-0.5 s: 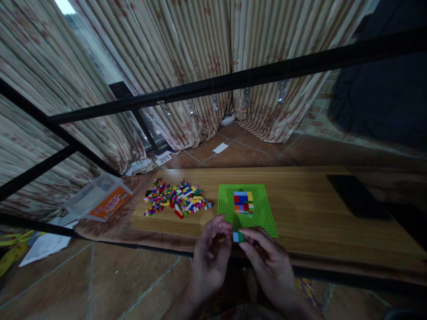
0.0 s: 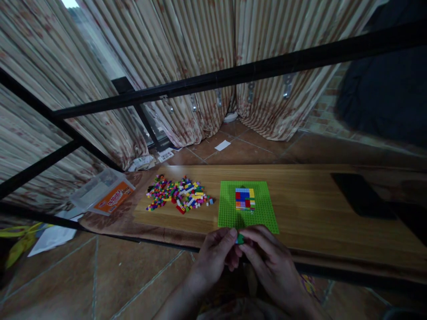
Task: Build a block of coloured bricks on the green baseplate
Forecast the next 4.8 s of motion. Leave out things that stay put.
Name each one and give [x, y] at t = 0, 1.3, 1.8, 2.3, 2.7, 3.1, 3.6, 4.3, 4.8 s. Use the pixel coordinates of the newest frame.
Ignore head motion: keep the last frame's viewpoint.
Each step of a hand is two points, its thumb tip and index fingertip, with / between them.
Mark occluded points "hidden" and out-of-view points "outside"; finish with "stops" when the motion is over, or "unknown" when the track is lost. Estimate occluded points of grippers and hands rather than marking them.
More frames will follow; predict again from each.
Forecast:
dark green brick: [240, 239] [228, 249] [220, 246] hidden hidden hidden [203, 215] stops
small light blue brick: hidden hidden [220, 237] hidden hidden hidden [211, 204] stops
red brick: hidden hidden hidden hidden hidden hidden hidden [239, 235] [255, 224]
right hand: [244, 247]/[237, 237] [227, 251]/[220, 245] [228, 245]/[217, 235] [238, 260]/[232, 255] [237, 273]/[231, 270] unknown

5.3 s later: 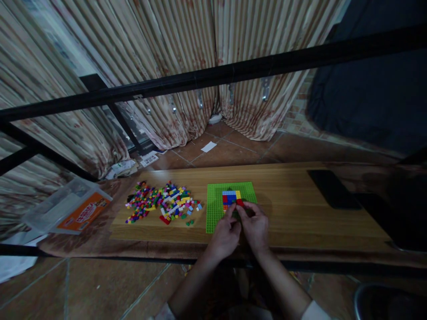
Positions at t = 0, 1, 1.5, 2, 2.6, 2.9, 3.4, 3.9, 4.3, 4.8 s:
left hand: [239, 224]/[236, 204] [241, 223]/[238, 203] [243, 226]/[236, 205] [233, 236]/[229, 215] [185, 228]/[184, 218] [176, 227]/[178, 220] [140, 221]/[143, 215] [143, 211]/[146, 205] stops
right hand: [239, 206]/[241, 204] [241, 200]/[242, 200] [239, 201]/[240, 201] [246, 202]/[247, 203] [251, 229]/[250, 227] [230, 239]/[228, 237] [203, 229]/[199, 229] [190, 217]/[185, 217] [192, 212]/[187, 210] [204, 222]/[201, 227]

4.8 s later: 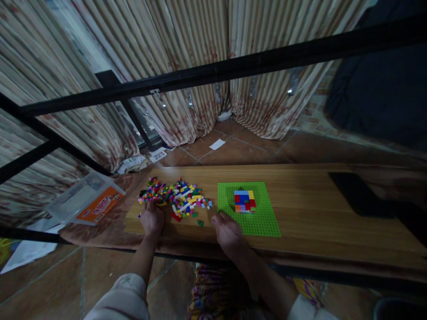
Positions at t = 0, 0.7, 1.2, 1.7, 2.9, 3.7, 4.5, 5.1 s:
small light blue brick: hidden [222, 225] [253, 210] stops
small light blue brick: [210, 204] [210, 204] [210, 204] [210, 204] [210, 204] [210, 205] [225, 210] [246, 201]
right hand: [216, 221]/[212, 225] [226, 226]/[222, 228] [255, 210]/[253, 211] [255, 207]/[252, 211] [224, 244]/[220, 248] [214, 212]/[209, 209] [227, 212]/[224, 209] [248, 203]/[247, 200]

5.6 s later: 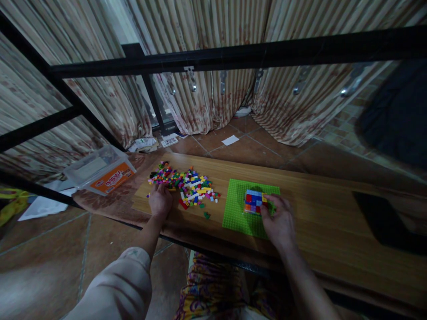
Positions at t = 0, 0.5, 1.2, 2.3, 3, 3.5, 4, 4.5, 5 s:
pink brick: hidden hidden hidden hidden hidden hidden [205, 194] [218, 207] [223, 211]
left hand: [165, 189]/[168, 186] [165, 189]/[168, 186] [165, 189]/[168, 186] [165, 189]/[169, 187] [166, 190]/[170, 188] [166, 191]/[171, 189] [166, 190]/[170, 186] [177, 192]/[180, 187] [198, 189]/[199, 186]
right hand: [263, 205]/[263, 197] [261, 197]/[271, 191] [259, 198]/[265, 191] [206, 228]/[201, 230] [198, 188]/[196, 184] [187, 184]/[183, 179] [197, 193]/[197, 183] [224, 204]/[221, 201] [225, 202]/[222, 208]

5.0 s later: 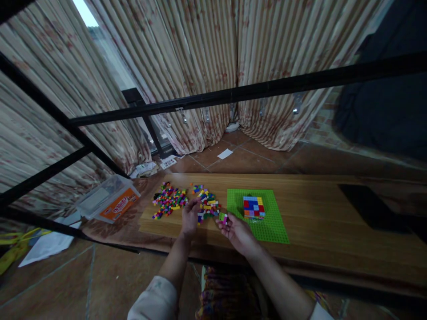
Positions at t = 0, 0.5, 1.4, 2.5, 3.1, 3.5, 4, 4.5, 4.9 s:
pink brick: [225, 220] [221, 218] [222, 229] [213, 225] [213, 219] stops
pale greenish-white brick: [225, 216] [219, 215] hidden [208, 224] [210, 230] [206, 230] hidden hidden hidden
left hand: [199, 203]/[201, 200] [205, 202]/[206, 200] [220, 226]/[218, 224] [212, 225]/[210, 222] [214, 229]/[213, 226] [209, 231]/[207, 226] [207, 225]/[205, 221] [206, 223]/[206, 216] [203, 221]/[207, 213]
right hand: [226, 212]/[224, 218] [220, 214]/[219, 216] [220, 219]/[216, 226] [216, 217]/[212, 214] [213, 224]/[208, 227] [216, 211]/[213, 214] [223, 216]/[219, 215] [216, 219]/[213, 221] [221, 220]/[217, 220]

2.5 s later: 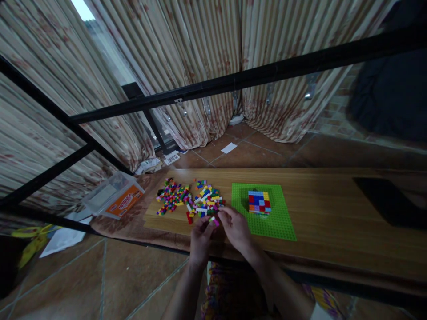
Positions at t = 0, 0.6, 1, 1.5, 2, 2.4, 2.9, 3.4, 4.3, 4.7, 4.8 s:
pink brick: [216, 222] [216, 215] [217, 211] [218, 214] [218, 214] [218, 214] [218, 214] [218, 214] [272, 208] [265, 208] [264, 207]
left hand: [216, 222]/[214, 218] [218, 225]/[217, 222] [213, 227]/[211, 222] [211, 221]/[208, 217] [210, 218]/[209, 211] [206, 216]/[211, 209] [215, 214]/[220, 208] [213, 218]/[217, 211] [246, 219]/[249, 208] [256, 222]/[261, 209] [254, 221]/[258, 208]
right hand: [219, 213]/[215, 210] [216, 220]/[212, 223] [220, 207]/[217, 210] [227, 211]/[223, 211] [220, 214]/[217, 216] [225, 215]/[222, 216] [228, 214]/[224, 216] [224, 211]/[222, 212] [275, 213]/[274, 212] [267, 214]/[266, 214] [267, 213]/[266, 211]

